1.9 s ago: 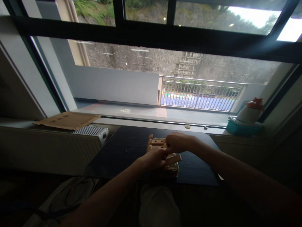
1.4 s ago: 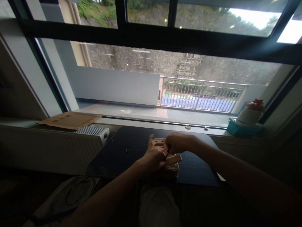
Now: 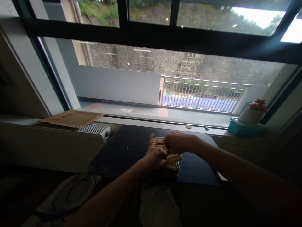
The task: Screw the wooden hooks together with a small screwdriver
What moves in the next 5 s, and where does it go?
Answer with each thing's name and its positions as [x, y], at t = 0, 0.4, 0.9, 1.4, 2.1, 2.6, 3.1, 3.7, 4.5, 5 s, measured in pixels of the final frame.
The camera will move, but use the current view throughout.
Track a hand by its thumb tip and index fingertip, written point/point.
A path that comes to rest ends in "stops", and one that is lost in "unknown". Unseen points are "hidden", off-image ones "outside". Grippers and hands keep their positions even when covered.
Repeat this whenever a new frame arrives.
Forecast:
right hand: [171, 153]/[167, 152] [170, 150]/[168, 149] [173, 148]/[169, 147] [173, 148]/[171, 148] [172, 146]/[172, 147] [170, 147]/[170, 148] [169, 146]/[171, 147] [171, 145]/[173, 146] [176, 148]/[174, 148] [172, 148]/[169, 145]

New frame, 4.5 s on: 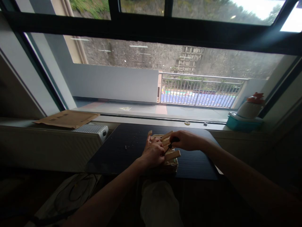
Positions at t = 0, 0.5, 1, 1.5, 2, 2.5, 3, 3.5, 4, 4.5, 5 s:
small black screwdriver: [170, 144] [166, 143] [167, 144] [168, 147] [177, 144] [172, 145] [169, 146] [168, 146] [167, 148] stops
left hand: [166, 156]/[165, 158] [166, 156]/[164, 158] [166, 157]/[163, 159] [165, 157]/[164, 160] [166, 156]/[165, 160] [166, 156]/[164, 159] [165, 156]/[164, 159] [163, 156]/[162, 160] [162, 152]/[164, 155] [163, 156]/[162, 158] [159, 159]/[161, 157]
right hand: [174, 145]/[172, 145] [169, 145]/[166, 142] [169, 144]/[167, 145] [169, 146]/[169, 148] [178, 139]/[180, 140] [173, 142]/[171, 142] [170, 143]/[169, 143] [167, 144]/[168, 143] [167, 144]/[169, 146] stops

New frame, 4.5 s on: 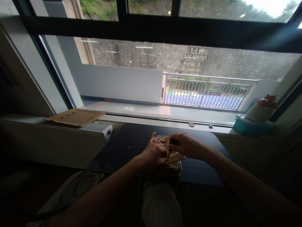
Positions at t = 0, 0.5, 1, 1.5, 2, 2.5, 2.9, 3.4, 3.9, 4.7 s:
left hand: [166, 159]/[166, 160] [163, 162]/[164, 159] [167, 162]/[165, 162] [167, 161]/[164, 163] [163, 161]/[166, 155] [153, 161]/[158, 154] [156, 159]/[160, 153] [162, 163]/[163, 159] [163, 162]/[165, 159] [167, 160]/[166, 160]

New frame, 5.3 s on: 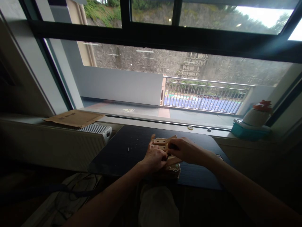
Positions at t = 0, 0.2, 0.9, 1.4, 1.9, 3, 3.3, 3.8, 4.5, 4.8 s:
right hand: [170, 151]/[172, 153] [170, 151]/[169, 153] [172, 151]/[170, 150] [174, 151]/[171, 149] [171, 151]/[170, 149] [168, 149]/[169, 149] [170, 150]/[170, 150] [169, 149]/[171, 150] [168, 145]/[170, 146] [174, 150]/[170, 151]

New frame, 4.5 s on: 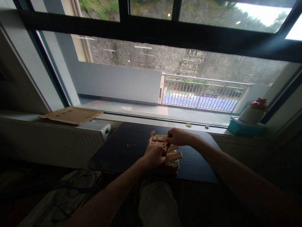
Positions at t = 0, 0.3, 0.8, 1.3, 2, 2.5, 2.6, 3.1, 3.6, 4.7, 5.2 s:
right hand: [167, 142]/[169, 143] [173, 146]/[169, 147] [171, 145]/[170, 148] [173, 147]/[169, 145] [168, 144]/[167, 144] [167, 143]/[169, 143] [169, 144]/[167, 143] stops

